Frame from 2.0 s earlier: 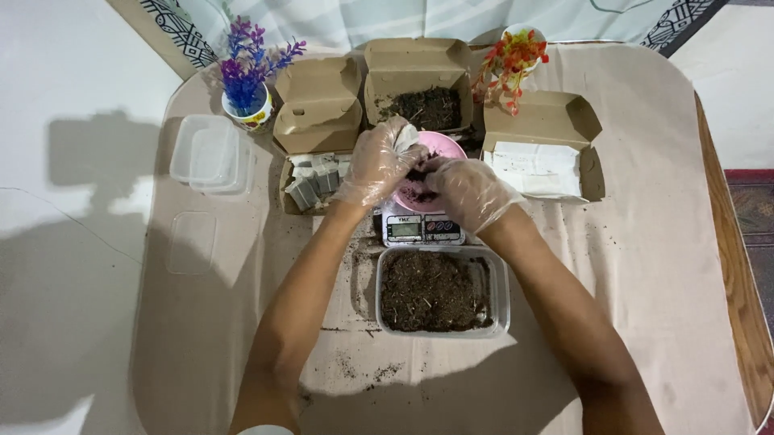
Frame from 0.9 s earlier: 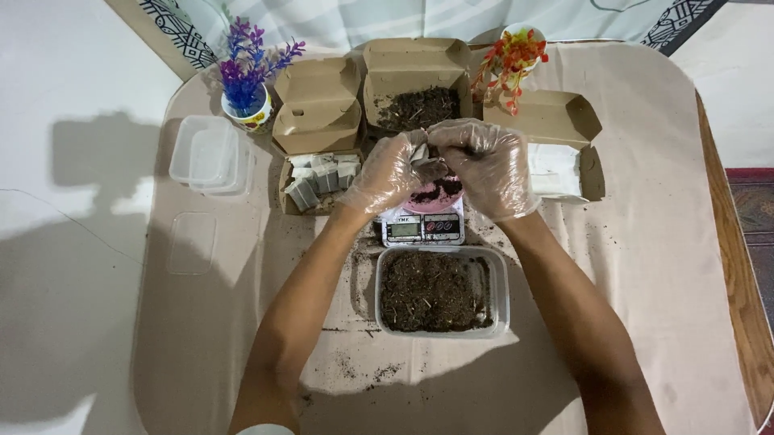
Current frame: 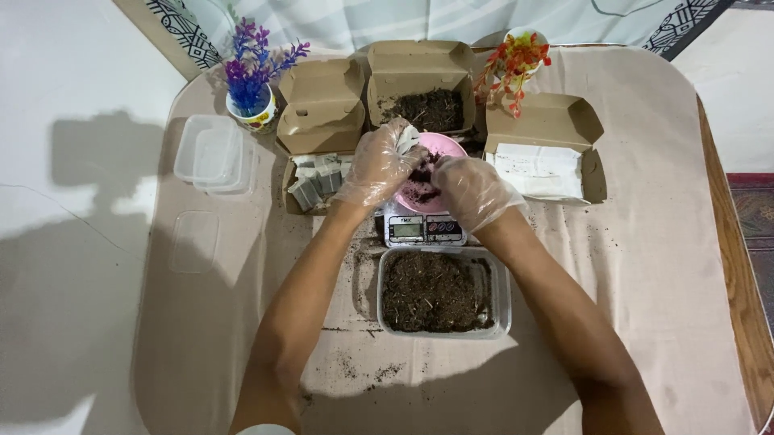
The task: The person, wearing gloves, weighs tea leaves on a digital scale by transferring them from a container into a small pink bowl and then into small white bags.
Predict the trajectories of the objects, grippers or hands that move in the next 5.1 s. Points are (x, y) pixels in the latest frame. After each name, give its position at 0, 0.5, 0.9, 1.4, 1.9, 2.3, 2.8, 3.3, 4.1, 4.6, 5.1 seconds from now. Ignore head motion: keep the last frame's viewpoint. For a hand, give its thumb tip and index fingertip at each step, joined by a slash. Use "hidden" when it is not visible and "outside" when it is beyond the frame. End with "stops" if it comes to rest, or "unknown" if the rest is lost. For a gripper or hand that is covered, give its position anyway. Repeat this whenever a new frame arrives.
small white tea bag: (408, 140) (420, 151) (426, 155) (408, 137) (405, 135) (407, 134) (410, 136) (408, 137) (409, 138) stops
left hand: (421, 149)/(414, 139) (444, 166)/(439, 155) (449, 173)/(442, 161) (424, 144)/(416, 139) (421, 142)/(411, 133) (425, 143)/(415, 133) (424, 144)/(415, 133) (426, 144)/(418, 134) (426, 146)/(418, 135) (426, 147)/(418, 135) (424, 154)/(423, 141)
right hand: (439, 184)/(438, 185) (446, 147)/(438, 143) (446, 143)/(437, 132) (413, 198)/(420, 178) (411, 202)/(408, 197) (412, 197)/(405, 189) (430, 193)/(424, 194) (428, 173)/(421, 172) (423, 201)/(423, 192) (436, 199)/(436, 193) (442, 180)/(430, 178)

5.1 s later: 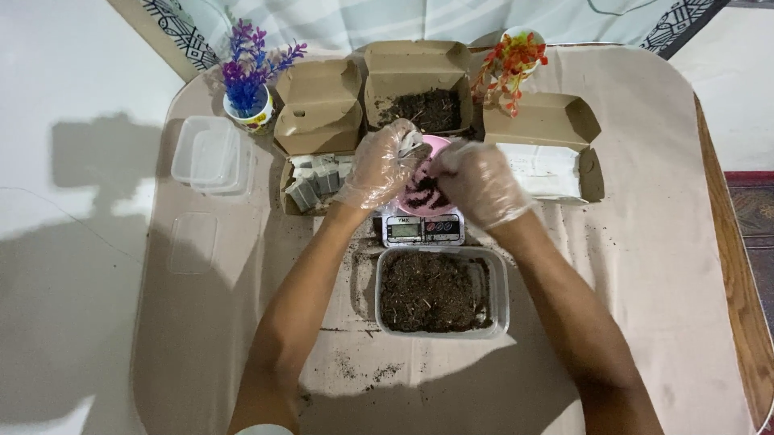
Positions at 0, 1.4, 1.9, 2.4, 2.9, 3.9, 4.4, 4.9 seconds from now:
small white tea bag: (410, 143) (424, 158) (425, 160) (423, 153) (426, 155) (432, 160) stops
left hand: (420, 155)/(420, 141) (434, 178)/(437, 159) (444, 178)/(443, 160) (422, 157)/(423, 156) (457, 170)/(442, 153) (449, 172)/(449, 161) stops
right hand: (439, 181)/(427, 178) (439, 160)/(427, 138) (441, 156)/(439, 156) (472, 151)/(472, 161) (462, 155)/(467, 165) (443, 157)/(439, 147) (429, 162)/(425, 145) (445, 151)/(445, 145)

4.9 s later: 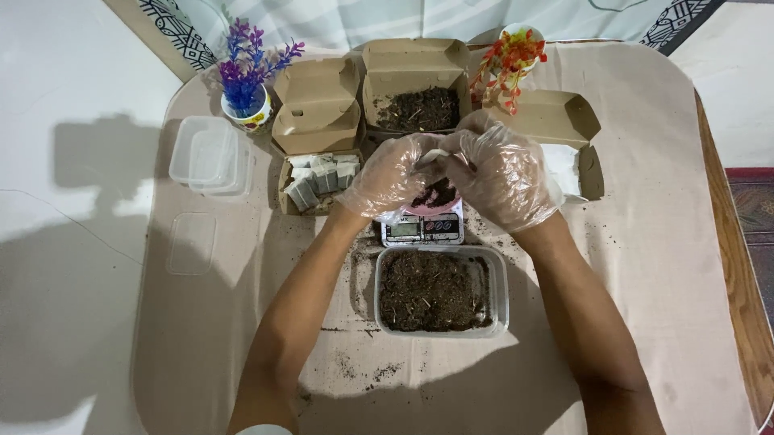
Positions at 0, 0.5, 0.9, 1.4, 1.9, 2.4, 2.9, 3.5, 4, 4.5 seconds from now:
small white tea bag: (432, 157) (436, 152) (436, 144) (432, 141) (435, 143) (431, 143) (433, 142) (435, 140) (376, 143) hidden
left hand: (449, 166)/(450, 157) (438, 164)/(452, 147) (438, 148)/(450, 149) (436, 138)/(438, 149) (436, 143)/(449, 138) (443, 135)/(443, 113) (441, 144)/(446, 131) (440, 137)/(433, 123) (384, 146)/(388, 143) (334, 165)/(340, 168)
right hand: (444, 149)/(443, 143) (448, 144)/(440, 137) (455, 136)/(445, 129) (444, 145)/(438, 143) (445, 141)/(444, 132) (448, 149)/(444, 137) (442, 149)/(435, 128) (442, 152)/(437, 144) (440, 156)/(442, 148) (427, 176)/(437, 165)

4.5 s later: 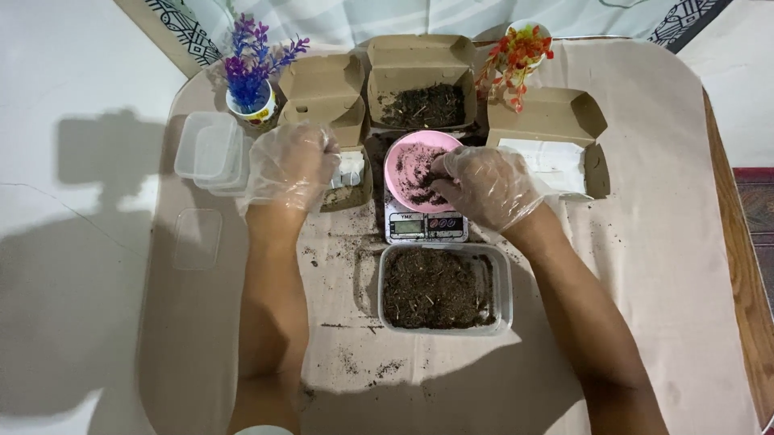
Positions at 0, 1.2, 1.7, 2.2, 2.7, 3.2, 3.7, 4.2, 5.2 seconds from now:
small pink bowl: (426, 172) (429, 171) (429, 171) (445, 169) (442, 162) (431, 161) (427, 188) (451, 235) (449, 173)
left hand: (338, 163)/(344, 165) (392, 161)/(381, 150) (396, 165)/(397, 154) (408, 151)/(419, 149) (405, 145)/(416, 137) (397, 147)/(402, 141) (399, 157)/(408, 151) (432, 219)/(451, 213) (426, 149)/(421, 150)
right hand: (431, 174)/(441, 163) (461, 164)/(474, 161) (471, 146)/(480, 150) (525, 124)/(517, 118) (430, 182)/(423, 172) (428, 190)/(425, 193) (439, 212)/(441, 229) (454, 209)/(457, 189) (441, 248)/(446, 254)

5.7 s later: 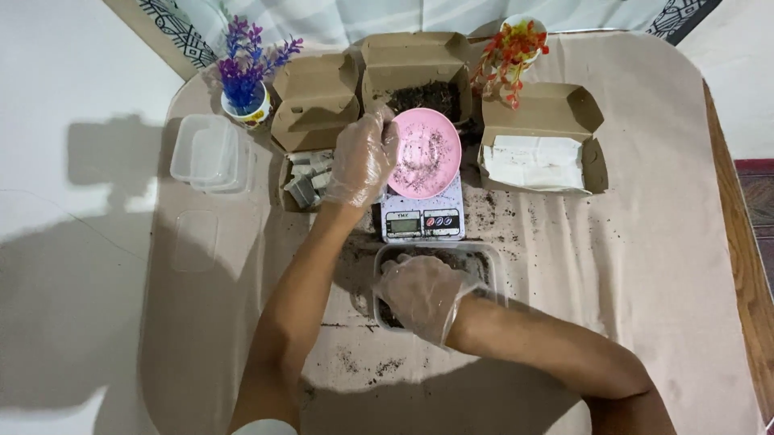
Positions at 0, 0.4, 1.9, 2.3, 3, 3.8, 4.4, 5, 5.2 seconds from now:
left hand: (393, 125)/(391, 124) (393, 132)/(392, 129) (397, 137)/(390, 128) (397, 138)/(390, 132) (394, 140)/(387, 130) (414, 148)/(415, 133) (466, 198)/(451, 153) (461, 188)/(445, 163) (465, 189)/(457, 154)
right hand: (400, 288)/(410, 299) (392, 286)/(399, 301) (407, 272)/(406, 284) (411, 280)/(410, 290) (393, 285)/(397, 289) (405, 288)/(410, 294) (388, 290)/(393, 297) (396, 285)/(399, 287) (393, 282)/(396, 284)

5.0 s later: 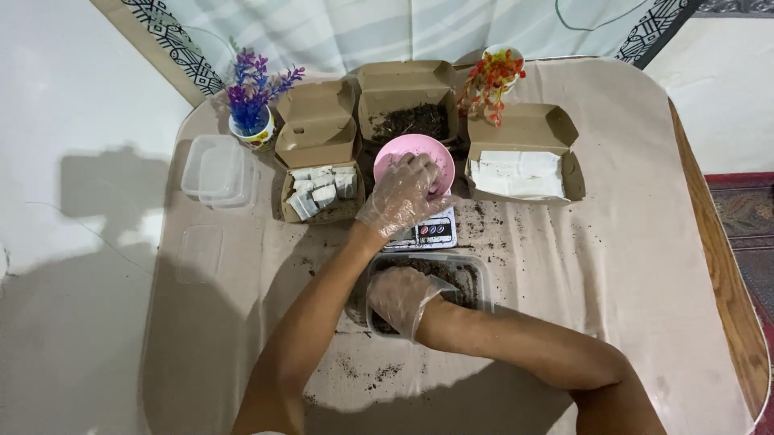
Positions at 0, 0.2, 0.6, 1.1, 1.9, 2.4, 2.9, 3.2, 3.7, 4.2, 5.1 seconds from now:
left hand: (451, 201)/(435, 178) (455, 201)/(446, 169) (451, 203)/(441, 177) (453, 203)/(435, 192) (453, 205)/(442, 189) (449, 204)/(436, 191) (450, 207)/(437, 190) (450, 207)/(434, 192) (447, 205)/(432, 192) (443, 206)/(429, 193) (444, 210)/(426, 198)
right hand: (393, 301)/(396, 303) (390, 298)/(393, 301) (379, 301)/(384, 311) (375, 298)/(386, 312) (374, 302)/(386, 313) (380, 298)/(386, 305) (387, 303)/(392, 309) (392, 307)/(396, 314) (384, 299)/(387, 307) (380, 300)/(385, 311) (373, 298)/(379, 309)

